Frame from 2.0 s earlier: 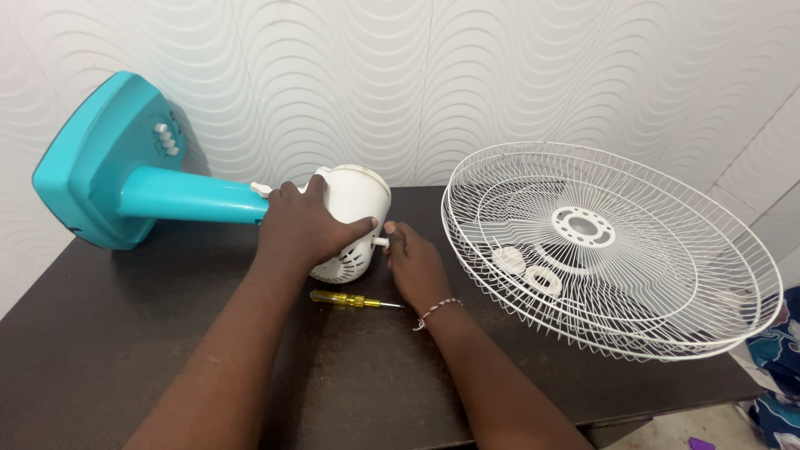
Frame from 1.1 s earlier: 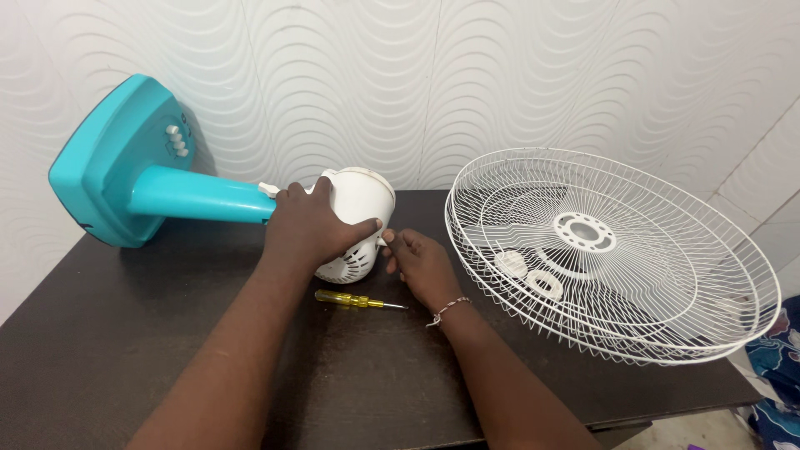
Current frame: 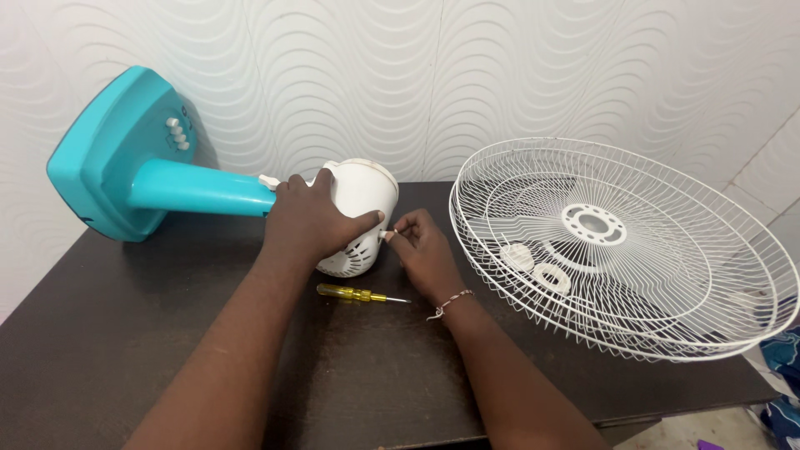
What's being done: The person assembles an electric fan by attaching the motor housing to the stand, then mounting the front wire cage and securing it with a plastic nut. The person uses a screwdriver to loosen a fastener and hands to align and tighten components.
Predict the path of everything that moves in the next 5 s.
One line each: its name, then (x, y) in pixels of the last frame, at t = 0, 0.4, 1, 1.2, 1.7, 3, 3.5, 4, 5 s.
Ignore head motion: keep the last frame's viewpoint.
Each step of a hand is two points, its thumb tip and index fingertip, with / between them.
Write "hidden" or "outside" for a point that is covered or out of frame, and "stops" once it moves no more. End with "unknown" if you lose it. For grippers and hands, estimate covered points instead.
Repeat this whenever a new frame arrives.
teal fan stand with white motor housing: (215, 193) (211, 191) (210, 192) (212, 190) (212, 192) (216, 191) (217, 191) (229, 192) (234, 196)
left hand: (378, 223)/(322, 172) (377, 225)/(322, 173) (377, 223)/(320, 172) (377, 222)/(321, 171) (377, 224)/(320, 174) (379, 225)/(324, 170) (365, 196)/(326, 188) (158, 144)/(134, 123) (136, 214)/(65, 191)
right hand: (383, 230)/(395, 228) (384, 229)/(396, 244) (388, 233)/(396, 237) (387, 228)/(395, 238) (394, 221)/(395, 245) (392, 225)/(395, 263) (407, 212)/(401, 238) (405, 210)/(405, 246) (356, 186)/(381, 197)

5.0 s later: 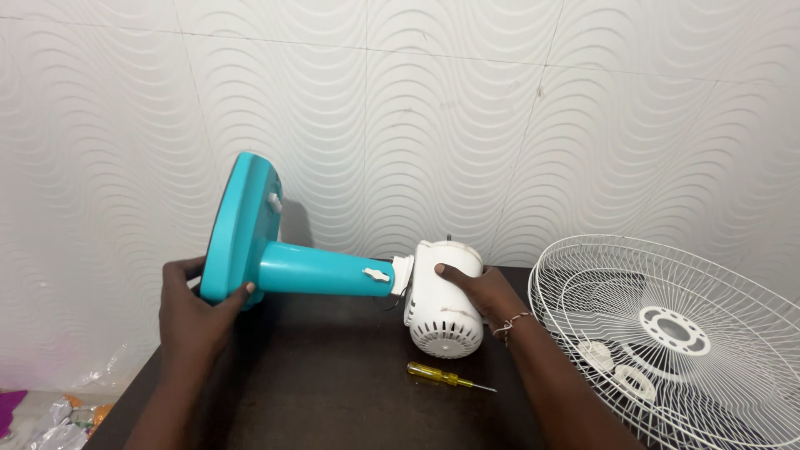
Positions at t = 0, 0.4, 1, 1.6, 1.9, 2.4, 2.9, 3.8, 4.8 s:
teal fan stand with white motor housing: (331, 273) (321, 274) (318, 288) (316, 288) (317, 287) (321, 290) (317, 285) stops
left hand: (253, 286)/(201, 263) (248, 329)/(184, 311) (247, 331)/(201, 307) (227, 310)/(139, 283) (272, 292)/(212, 253) (458, 253)/(444, 219) (458, 262)/(443, 235) (475, 274)/(447, 239) (477, 294)/(447, 237)
right hand: (438, 268)/(454, 276) (442, 279)/(496, 232) (441, 314)/(504, 239) (440, 317)/(498, 245) (440, 317)/(497, 246) (444, 319)/(496, 247) (465, 305)/(489, 246) (482, 233)/(468, 249) (495, 267)/(470, 260)

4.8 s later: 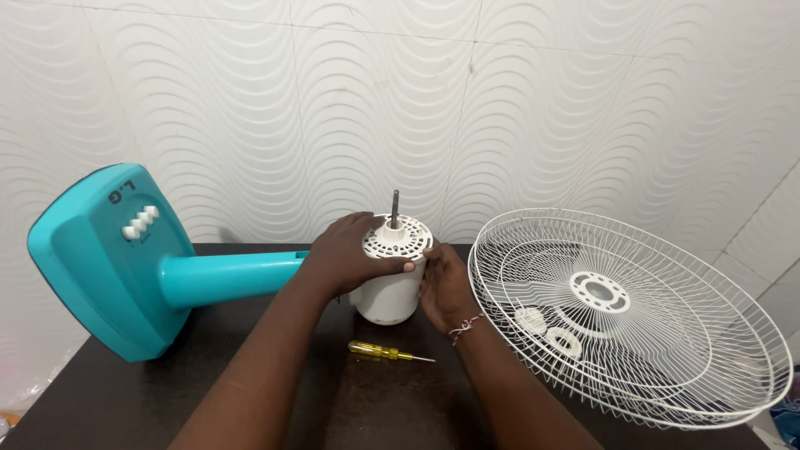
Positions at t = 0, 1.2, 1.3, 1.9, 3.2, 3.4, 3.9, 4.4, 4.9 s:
left hand: (410, 270)/(383, 218) (409, 268)/(381, 214) (406, 276)/(379, 216) (406, 280)/(378, 213) (405, 278)/(378, 216) (406, 276)/(376, 219) (398, 278)/(366, 217) (398, 282)/(367, 226) (445, 327)/(441, 287)
right hand: (429, 244)/(407, 240) (411, 243)/(410, 230) (406, 242)/(408, 228) (430, 262)/(430, 248) (427, 286)/(428, 293) (424, 293)/(429, 286) (427, 295)/(439, 278) (469, 310)/(492, 307) (506, 301)/(502, 295)

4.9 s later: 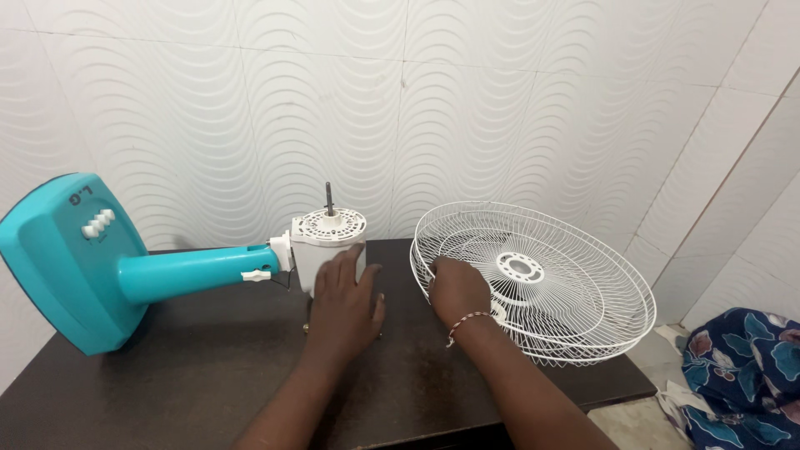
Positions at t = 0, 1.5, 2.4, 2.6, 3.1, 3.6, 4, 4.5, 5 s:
white wire cage with perforated hub: (519, 267) (511, 269) (508, 253) (511, 236) (471, 185) (355, 181) (334, 195) (325, 204) (324, 219)
left hand: (382, 298)/(376, 264) (435, 253)/(433, 270) (426, 265)/(431, 268) (422, 255)/(417, 251) (365, 207)/(351, 191) (210, 235)/(207, 218) (186, 246)/(187, 238) (176, 239)/(187, 248) (174, 244)/(182, 261)
right hand: (435, 276)/(433, 273) (583, 290)/(611, 288) (633, 297)/(662, 282) (644, 298)/(670, 279) (606, 246)/(616, 232) (499, 223)/(506, 190) (475, 224)/(478, 193) (465, 209)/(466, 191) (461, 212)/(462, 199)

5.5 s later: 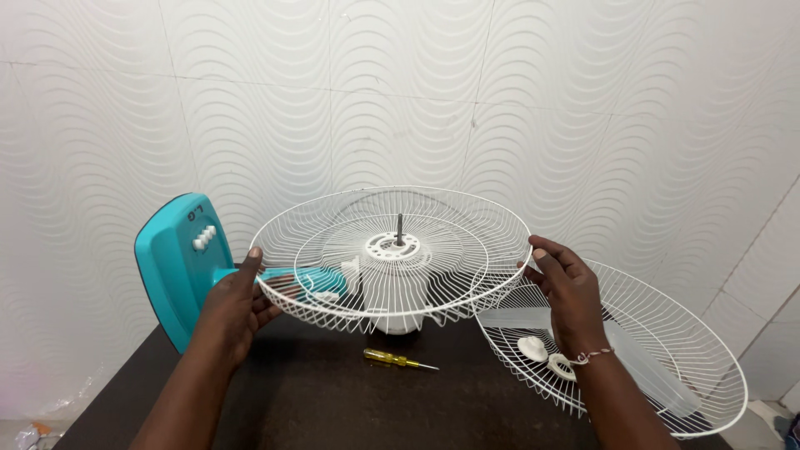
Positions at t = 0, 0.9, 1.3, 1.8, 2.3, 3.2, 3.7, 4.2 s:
white wire cage with perforated hub: (394, 246) (404, 253) (404, 259) (400, 262) (404, 262) (397, 249) stops
left hand: (256, 247)/(279, 270) (274, 249)/(289, 257) (286, 261)/(272, 260) (264, 244)/(274, 254) (275, 246)/(263, 265) (384, 273)/(366, 260) (388, 281)/(373, 246) (387, 278)/(374, 243)
right hand: (539, 253)/(530, 241) (552, 257)/(547, 248) (537, 262)/(535, 254) (547, 265)/(538, 263) (537, 263)/(533, 253) (418, 264)/(424, 239) (413, 285)/(419, 229) (410, 284)/(420, 237)

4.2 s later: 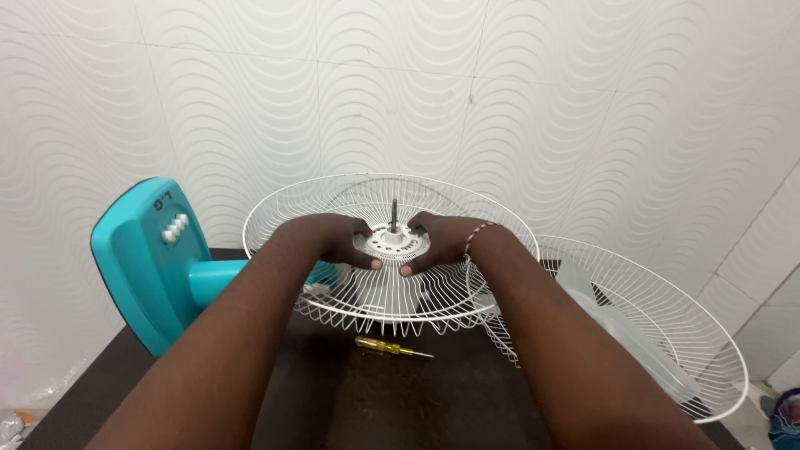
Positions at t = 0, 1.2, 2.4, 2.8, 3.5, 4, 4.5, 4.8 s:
white plastic ring nut: (559, 359) (559, 359) (559, 359) (567, 366) (569, 368) (564, 371) (567, 362) (571, 322)
left hand: (380, 272)/(365, 235) (489, 233)/(487, 217) (541, 360)/(557, 354) (544, 376)/(549, 362) (546, 378)/(544, 366) (551, 365)/(550, 359) (548, 364)/(549, 346) (560, 329)/(547, 316)
right hand: (404, 278)/(414, 227) (504, 209)/(501, 200) (562, 315)/(561, 309) (560, 316)/(560, 312) (562, 316)/(561, 311) (557, 340)/(549, 326) (555, 337)/(550, 323) (554, 340)/(554, 332)

